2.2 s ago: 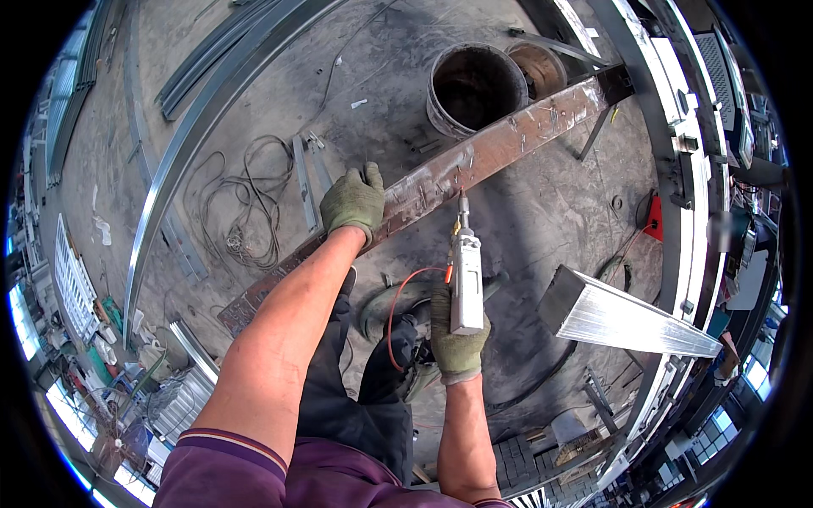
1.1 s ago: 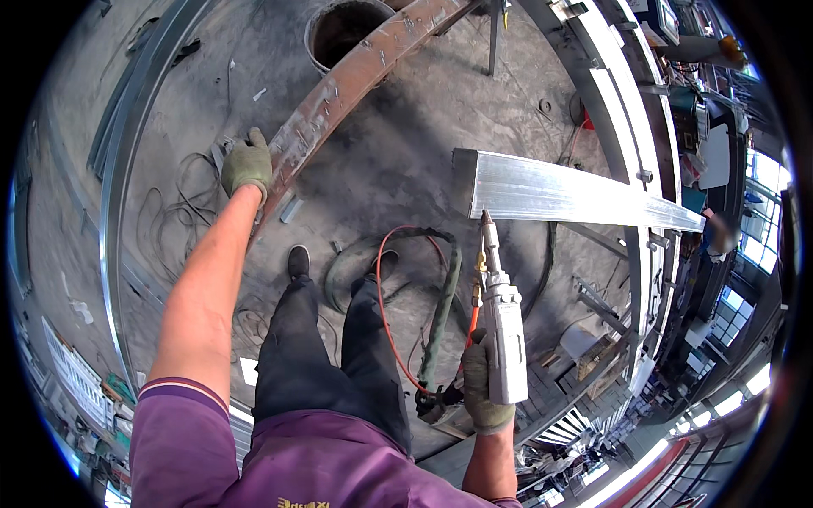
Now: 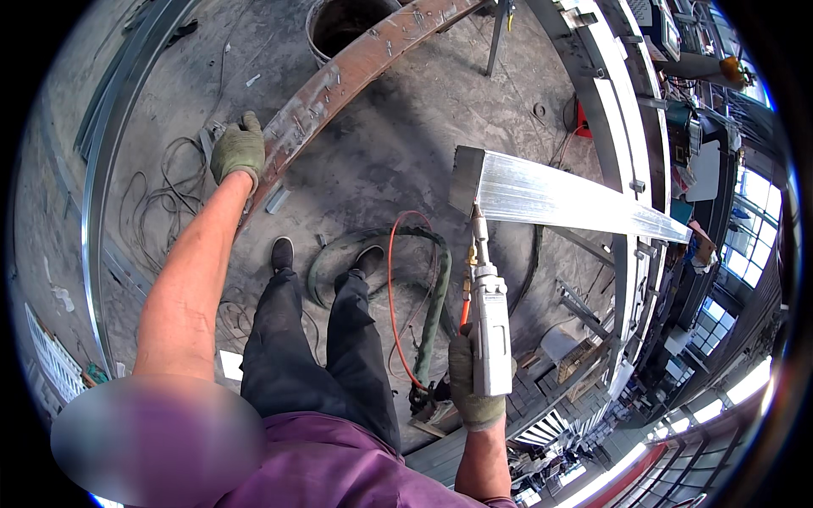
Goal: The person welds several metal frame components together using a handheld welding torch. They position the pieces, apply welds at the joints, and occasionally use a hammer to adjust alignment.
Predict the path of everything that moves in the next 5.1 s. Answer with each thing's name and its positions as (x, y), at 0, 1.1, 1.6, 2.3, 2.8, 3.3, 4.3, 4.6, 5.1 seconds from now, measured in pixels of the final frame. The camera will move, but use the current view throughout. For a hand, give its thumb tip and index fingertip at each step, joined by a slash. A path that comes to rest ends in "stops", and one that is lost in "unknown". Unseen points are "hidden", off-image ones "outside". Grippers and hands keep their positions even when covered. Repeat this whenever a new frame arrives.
handheld laser welding torch: (490, 325) (486, 325) (485, 326) (485, 328) (484, 330) (482, 333) (477, 341) (488, 345) (495, 333)
right hand: (451, 342)/(462, 336) (448, 338)/(457, 335) (447, 342)/(457, 336) (447, 343)/(457, 339) (446, 345)/(455, 340) (446, 349)/(456, 344) (442, 358)/(450, 355) (449, 361)/(456, 357) (456, 349)/(461, 347)

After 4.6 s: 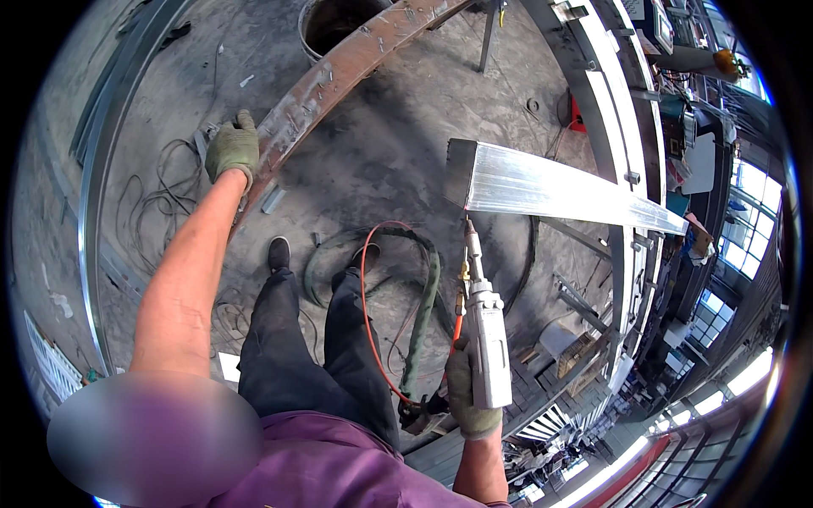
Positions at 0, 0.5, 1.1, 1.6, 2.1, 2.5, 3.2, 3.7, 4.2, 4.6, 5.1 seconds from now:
handheld laser welding torch: (486, 338) (494, 326) (495, 321) (497, 320) (496, 321) (495, 325) (492, 329) (498, 335) (499, 325) stops
right hand: (448, 355)/(455, 351) (455, 343)/(460, 340) (455, 337)/(460, 338) (456, 337)/(462, 334) (458, 338)/(461, 337) (457, 340)/(460, 339) (455, 343)/(458, 346) (460, 355)/(462, 346) (463, 343)/(466, 335) (459, 339)/(463, 330) (459, 337)/(463, 331)

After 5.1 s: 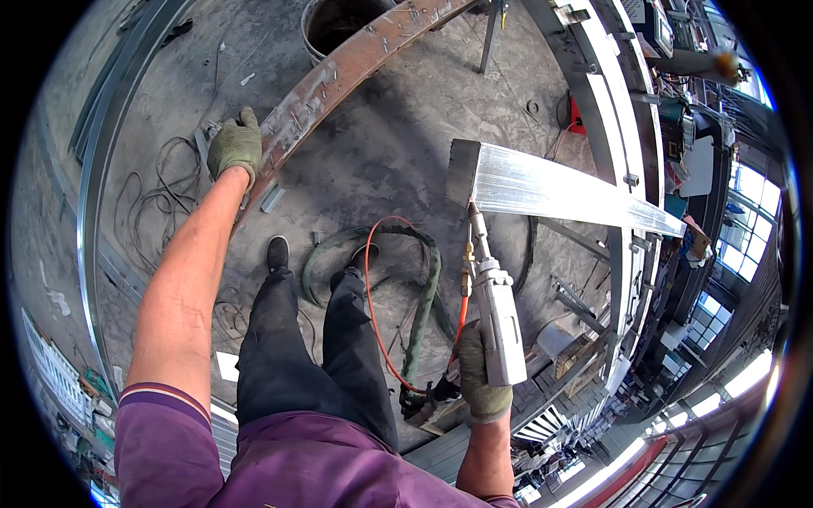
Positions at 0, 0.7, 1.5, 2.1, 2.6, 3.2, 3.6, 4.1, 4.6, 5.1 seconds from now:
handheld laser welding torch: (498, 319) (500, 318) (500, 317) (499, 316) (498, 320) (496, 324) (495, 326) (493, 339) (494, 330) (493, 328)
right hand: (460, 336)/(463, 330) (462, 335)/(466, 330) (462, 335)/(466, 331) (463, 334)/(466, 335) (460, 336)/(464, 332) (458, 340)/(462, 336) (457, 342)/(461, 342) (457, 355)/(459, 348) (455, 347)/(460, 339) (453, 344)/(458, 341)

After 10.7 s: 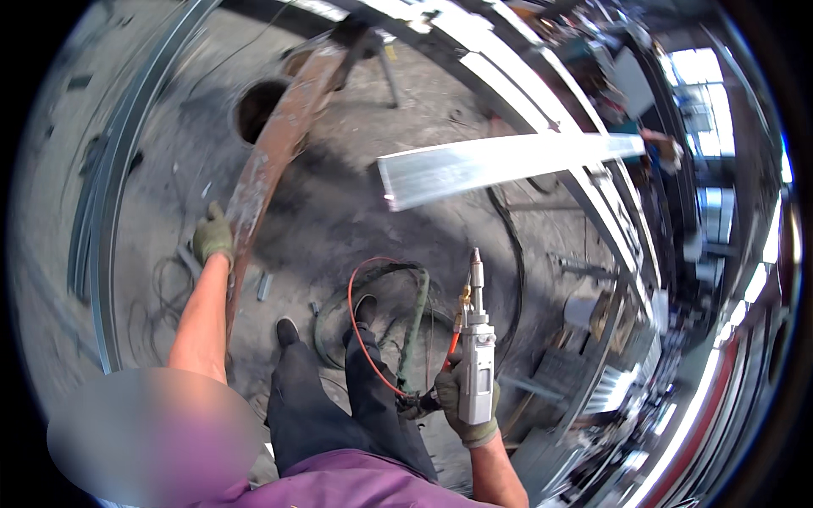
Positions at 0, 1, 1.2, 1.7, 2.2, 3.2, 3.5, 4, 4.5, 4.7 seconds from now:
handheld laser welding torch: (476, 363) (587, 415) (567, 412) (557, 420) (570, 370) (615, 308) (617, 303) (608, 318) (610, 324) (601, 330)
galvanized steel channel with capped end: (521, 157) (521, 157) (521, 157) (578, 143) (567, 133) (539, 123) (555, 144) (561, 172) (574, 179) (573, 184)
left hand: (214, 204)/(212, 222) (328, 322)/(314, 321) (438, 242)/(421, 220) (562, 173)/(571, 140) (550, 150)/(553, 118) (547, 132)/(542, 120) (575, 148)/(565, 134) (590, 168)/(584, 155) (605, 170)/(600, 154) (598, 165)/(599, 153)
right hand: (444, 374)/(452, 379) (587, 402)/(584, 400) (559, 404)/(557, 404) (551, 403)/(545, 406) (568, 356)/(561, 362) (611, 295)/(610, 302) (614, 290)/(610, 298) (604, 302)/(601, 310) (606, 308)/(603, 315) (596, 314)/(595, 321)

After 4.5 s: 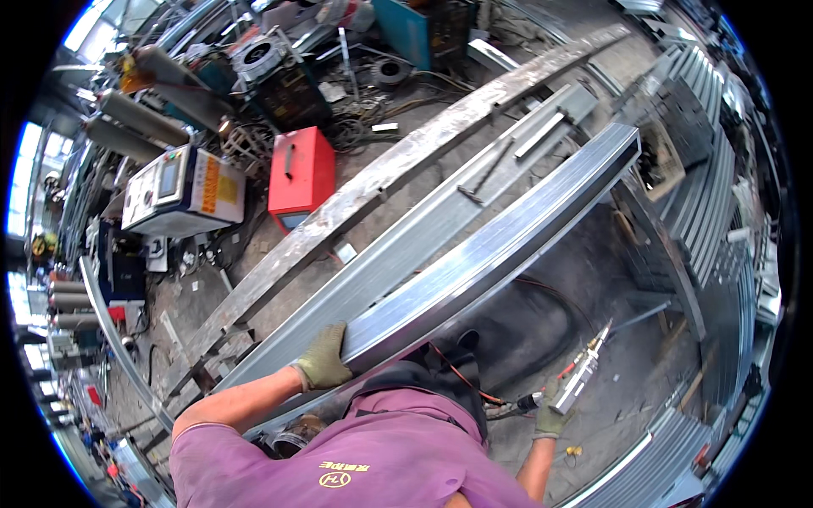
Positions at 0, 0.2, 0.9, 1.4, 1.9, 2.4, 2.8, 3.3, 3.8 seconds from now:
handheld laser welding torch: (577, 380) (575, 384) (567, 397) (577, 397) (612, 393) (640, 359) (632, 352) (625, 350) (624, 348)
galvanized steel channel with capped end: (379, 333) (391, 319) (382, 288) (388, 283) (409, 285) (461, 290) (479, 293) stops
left hand: (353, 370)/(342, 323) (350, 356)/(343, 310) (340, 297)/(345, 261) (332, 268)/(332, 267) (351, 271)/(350, 257) (541, 286)/(535, 269) (541, 289)/(533, 283) stops
right hand: (551, 379)/(561, 375) (549, 384)/(563, 379) (542, 392)/(554, 390) (553, 393)/(566, 390) (593, 385)/(607, 380) (626, 355)/(625, 357) (619, 350)/(618, 351) (609, 349)/(610, 347) (605, 350)/(608, 346)

